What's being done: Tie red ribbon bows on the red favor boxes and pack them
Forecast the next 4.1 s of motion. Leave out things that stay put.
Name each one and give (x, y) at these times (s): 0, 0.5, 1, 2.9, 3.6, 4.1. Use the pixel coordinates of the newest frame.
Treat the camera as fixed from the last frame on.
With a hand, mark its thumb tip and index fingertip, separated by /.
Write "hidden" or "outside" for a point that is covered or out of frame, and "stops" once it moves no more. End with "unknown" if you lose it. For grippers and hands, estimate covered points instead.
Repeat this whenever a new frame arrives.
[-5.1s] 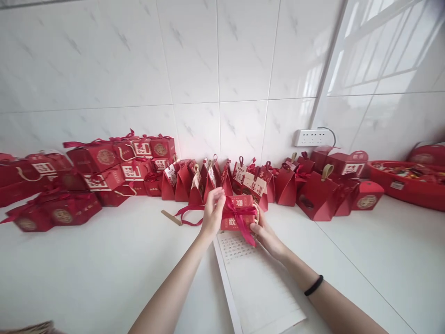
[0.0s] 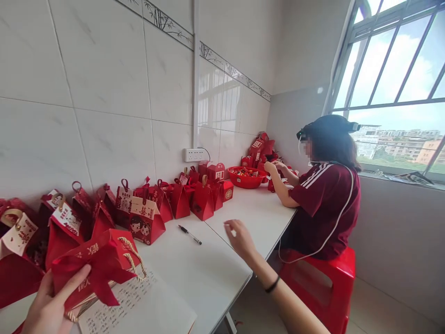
red favor box with gold lettering and bow: hidden hidden (110, 266) (104, 265) (103, 279) (116, 269)
right hand: (232, 226)/(228, 231) (313, 277)/(319, 283) (257, 253)/(270, 262) unknown

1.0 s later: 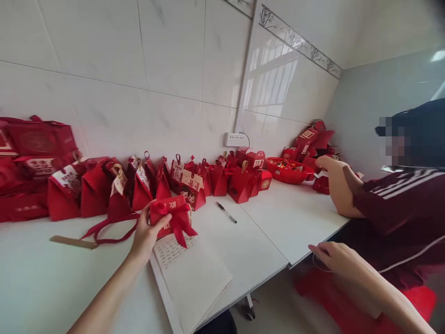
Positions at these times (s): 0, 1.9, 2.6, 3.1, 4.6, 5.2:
left hand: (169, 212)/(158, 201) (165, 213)/(153, 202) (160, 210)/(155, 202) (165, 215)/(164, 223) unknown

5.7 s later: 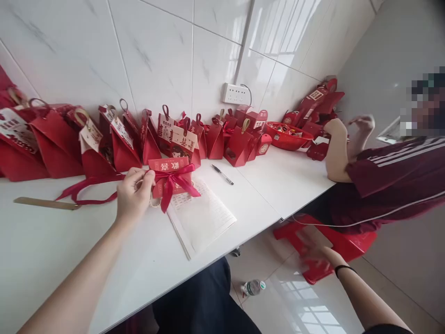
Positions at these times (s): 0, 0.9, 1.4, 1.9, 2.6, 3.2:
red favor box with gold lettering and bow: (171, 179) (170, 181) (173, 182) (176, 179) (176, 178) (175, 170)
left hand: (151, 171)/(151, 186) (151, 175)/(151, 191) (151, 178)/(148, 188) (154, 174)/(152, 187) (154, 177)/(155, 187) (141, 177)/(142, 172)

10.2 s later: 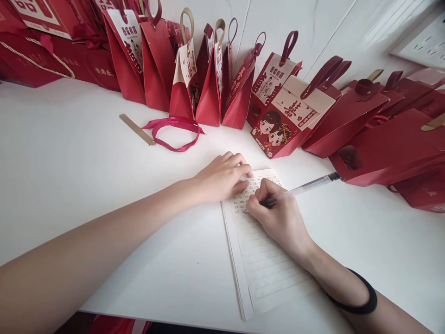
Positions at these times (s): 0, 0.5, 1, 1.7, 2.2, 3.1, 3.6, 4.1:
red favor box with gold emblem and bow: outside outside outside outside outside outside (276, 151) (256, 159)
black and clear pen: (296, 191) (299, 190) (313, 190) (290, 197) stops
left hand: (245, 183)/(249, 179) (245, 184)/(249, 180) (240, 178)/(247, 179) (92, 59)/(68, 35) outside unknown
right hand: (252, 197)/(265, 206) (255, 198)/(267, 206) (295, 166)/(290, 167) (292, 166)/(281, 170) (282, 161)/(275, 169) (287, 157)/(284, 168) (332, 144)/(300, 134) (304, 147)/(282, 141)

